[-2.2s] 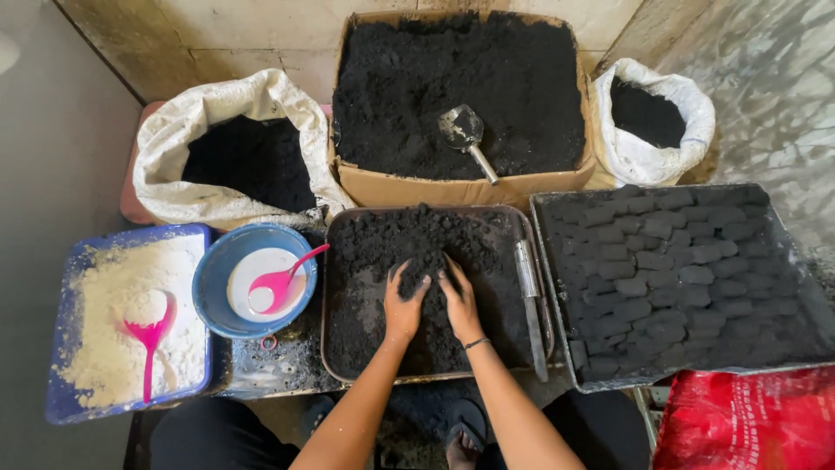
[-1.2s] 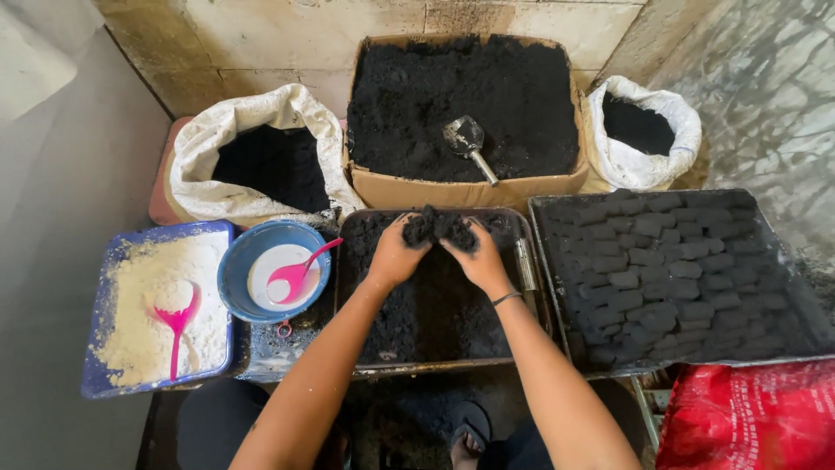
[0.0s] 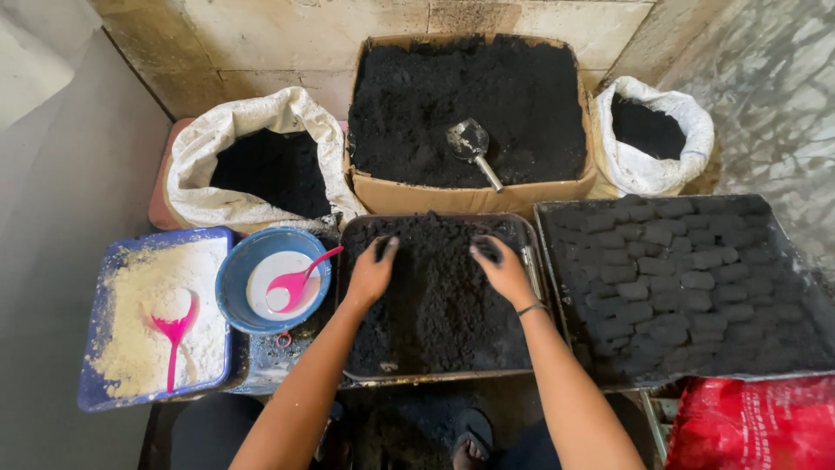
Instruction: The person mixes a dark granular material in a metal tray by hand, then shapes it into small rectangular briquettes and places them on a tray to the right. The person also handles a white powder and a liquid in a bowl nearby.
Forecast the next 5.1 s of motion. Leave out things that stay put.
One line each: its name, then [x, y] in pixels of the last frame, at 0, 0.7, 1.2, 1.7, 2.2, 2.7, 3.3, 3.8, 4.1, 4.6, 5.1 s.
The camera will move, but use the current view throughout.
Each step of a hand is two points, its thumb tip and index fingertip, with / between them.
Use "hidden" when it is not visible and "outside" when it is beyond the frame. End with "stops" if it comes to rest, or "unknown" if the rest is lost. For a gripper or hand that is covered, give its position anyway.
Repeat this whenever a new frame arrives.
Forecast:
damp black charcoal mixture: [436, 281] [431, 261] [429, 267] [428, 271] [428, 274] [429, 279] [429, 281] [430, 270] [428, 280] [430, 296] [435, 293]
left hand: [396, 241]/[390, 241] [419, 237]/[406, 223] [425, 248]/[417, 238] [415, 257]/[407, 234] [403, 266]/[402, 244] [410, 269]/[415, 247] [429, 277]/[415, 256] [412, 271]/[410, 246] [411, 272]/[400, 239] [407, 376]/[368, 300] [424, 363]/[386, 291]
right hand: [470, 250]/[477, 238] [440, 233]/[442, 218] [435, 254]/[434, 238] [442, 273]/[435, 249] [438, 266]/[434, 242] [446, 268]/[441, 245] [441, 272]/[440, 256] [439, 263]/[455, 275] [452, 266]/[462, 252] [477, 370]/[489, 300] [491, 367]/[487, 304]

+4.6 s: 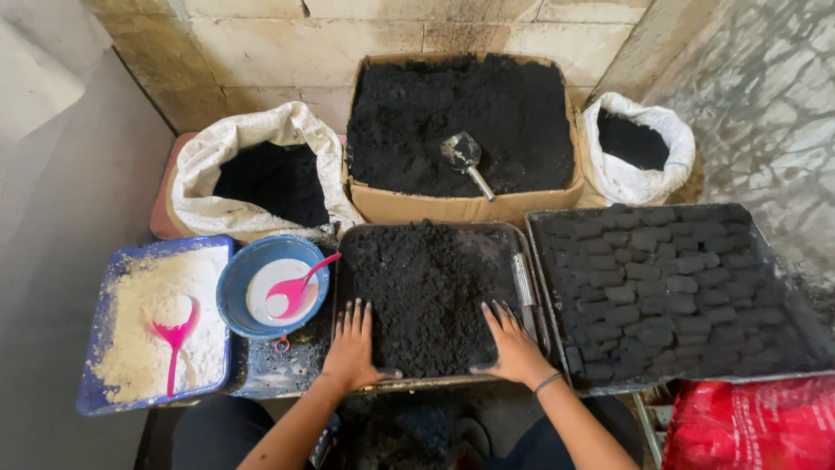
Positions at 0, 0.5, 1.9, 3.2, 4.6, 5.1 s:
damp black charcoal mixture: [425, 300] [431, 298] [433, 298] [426, 290] [426, 275] [425, 268]
left hand: [404, 378]/[366, 304] [420, 366]/[383, 296] [435, 368]/[398, 298] [431, 357]/[398, 296] [439, 275]/[424, 265] [435, 258]/[423, 251]
right hand: [472, 372]/[483, 304] [486, 370]/[481, 308] [508, 350]/[477, 313] [463, 357]/[461, 297] [444, 270]/[447, 245] [435, 275]/[428, 245]

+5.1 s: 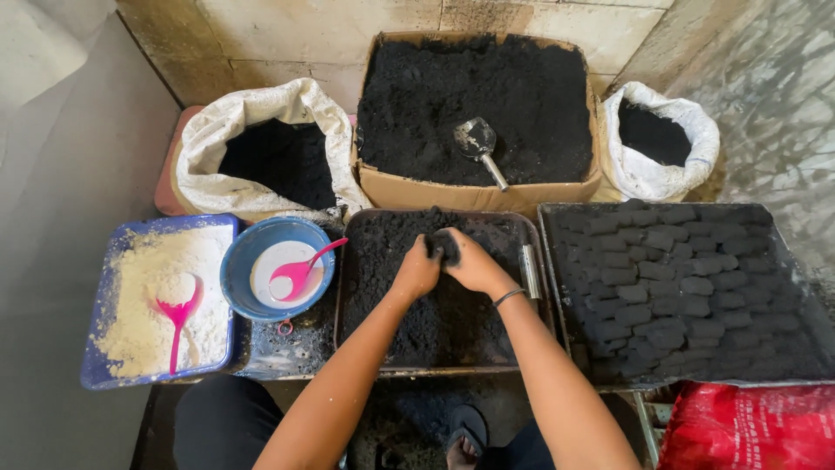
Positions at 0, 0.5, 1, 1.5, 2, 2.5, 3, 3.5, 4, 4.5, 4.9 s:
damp black charcoal mixture: [433, 258] [430, 258] [431, 262] [432, 263] [436, 264] [433, 265] [437, 275] [428, 289] [437, 284] [433, 283] [437, 276]
left hand: [444, 249]/[431, 240] [427, 249]/[420, 246] [419, 253]/[417, 254] [417, 255]/[418, 254] [425, 255]/[420, 251] [429, 251]/[415, 248] [425, 263]/[419, 249] [390, 374]/[372, 296] [441, 340]/[395, 275] [422, 317]/[398, 281] [409, 272]/[402, 248]
right hand: [444, 266]/[437, 235] [449, 254]/[448, 241] [456, 253]/[450, 234] [447, 255]/[446, 238] [451, 255]/[448, 236] [445, 259]/[441, 234] [454, 258]/[462, 240] [496, 363]/[494, 304] [451, 360]/[481, 291] [462, 335]/[471, 292] [473, 285]/[478, 263]

